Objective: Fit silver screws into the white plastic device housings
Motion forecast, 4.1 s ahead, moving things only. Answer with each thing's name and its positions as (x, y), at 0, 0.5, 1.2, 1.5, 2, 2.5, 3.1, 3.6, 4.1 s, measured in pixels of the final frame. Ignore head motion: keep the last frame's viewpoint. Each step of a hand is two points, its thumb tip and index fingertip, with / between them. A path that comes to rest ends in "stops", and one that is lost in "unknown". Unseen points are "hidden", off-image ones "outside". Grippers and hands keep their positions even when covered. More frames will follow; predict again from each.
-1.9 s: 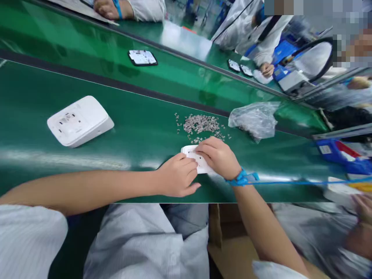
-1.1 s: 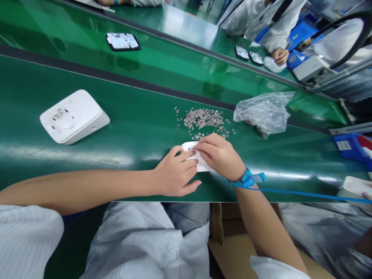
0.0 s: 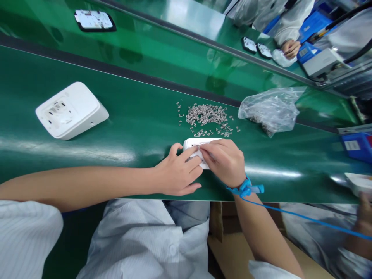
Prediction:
right hand: (204, 149)/(199, 148) (204, 147)/(198, 147) (207, 144)/(203, 143) (205, 144)/(202, 141) (205, 144)/(201, 144) (202, 144)/(203, 148) stops

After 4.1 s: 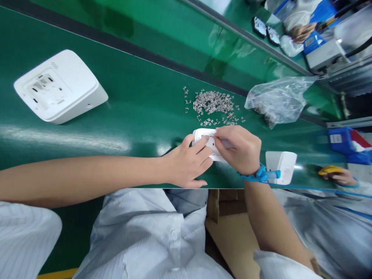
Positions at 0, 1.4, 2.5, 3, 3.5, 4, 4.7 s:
white plastic device housing: (212, 145) (145, 129) (30, 95) stops
white plastic device housing: (281, 167) (320, 170) hidden hidden (239, 166) (233, 158) (217, 158)
left hand: (206, 179)/(204, 158) (142, 156)/(138, 146) unknown
right hand: (219, 137)/(213, 138) (300, 156)/(303, 161) unknown

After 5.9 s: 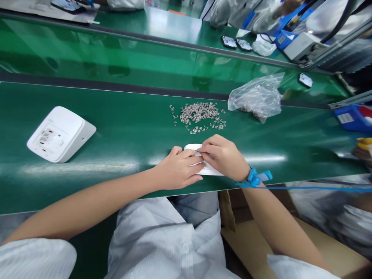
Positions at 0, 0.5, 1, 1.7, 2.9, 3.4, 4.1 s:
white plastic device housing: (202, 160) (201, 159) (200, 160) (202, 159) (92, 151) (88, 149) (88, 149)
white plastic device housing: hidden hidden hidden hidden (284, 150) (215, 157) (218, 159)
left hand: (202, 178)/(200, 167) (203, 182)/(202, 167) (202, 182)/(202, 168) (201, 184)/(203, 165) (94, 172)/(93, 157) (211, 175)/(213, 161) (211, 179)/(214, 166)
right hand: (202, 150)/(199, 155) (206, 152)/(200, 154) (206, 155)/(199, 155) (200, 151)/(199, 147) (271, 150)/(298, 148) (246, 130)/(240, 127) (226, 118)/(221, 122)

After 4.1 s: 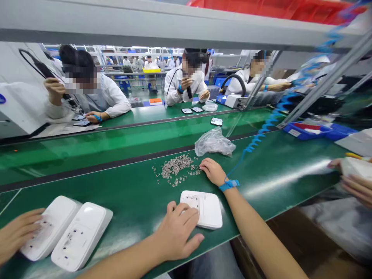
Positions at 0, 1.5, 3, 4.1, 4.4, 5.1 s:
left hand: (201, 236)/(200, 218) (206, 249)/(202, 226) (205, 243)/(202, 230) stops
right hand: (201, 165)/(199, 168) (193, 200)/(196, 205) (195, 214)/(196, 217) (202, 214)/(190, 208) (202, 217)/(189, 210) (196, 200)/(195, 198)

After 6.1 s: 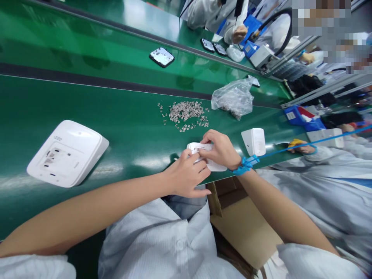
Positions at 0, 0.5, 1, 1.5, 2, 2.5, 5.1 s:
white plastic device housing: (206, 157) (207, 158) (208, 157) (209, 157) (211, 160) (210, 160) (85, 123)
white plastic device housing: (254, 142) (254, 142) (254, 142) (254, 142) (254, 142) (254, 142) (191, 155)
left hand: (210, 191)/(202, 172) (206, 184)/(205, 171) (209, 191)/(204, 172) (206, 190)/(203, 170) (205, 188)/(204, 168) (203, 185)/(204, 169) (189, 164)/(187, 163)
right hand: (202, 149)/(204, 146) (206, 150)/(202, 146) (206, 150)/(204, 147) (196, 148)/(199, 146) (201, 147)/(198, 146) (203, 148)/(198, 146) (200, 120)/(195, 117)

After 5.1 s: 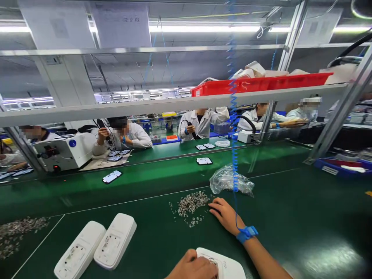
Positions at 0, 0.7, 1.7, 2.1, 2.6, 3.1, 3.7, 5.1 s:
white plastic device housing: (222, 266) outside (221, 276) stops
small silver screw: hidden hidden hidden hidden (218, 199) (211, 202) (213, 207) (212, 211)
left hand: outside outside outside/(219, 278) outside outside (212, 205)/(212, 201) (211, 207)/(211, 211) (210, 211)/(211, 217)
right hand: (212, 209)/(207, 206) (214, 207)/(213, 207) (217, 196)/(219, 200) (222, 199)/(219, 198) (222, 198)/(219, 198) (212, 201)/(210, 201) (214, 207)/(214, 204) (213, 211)/(212, 211)

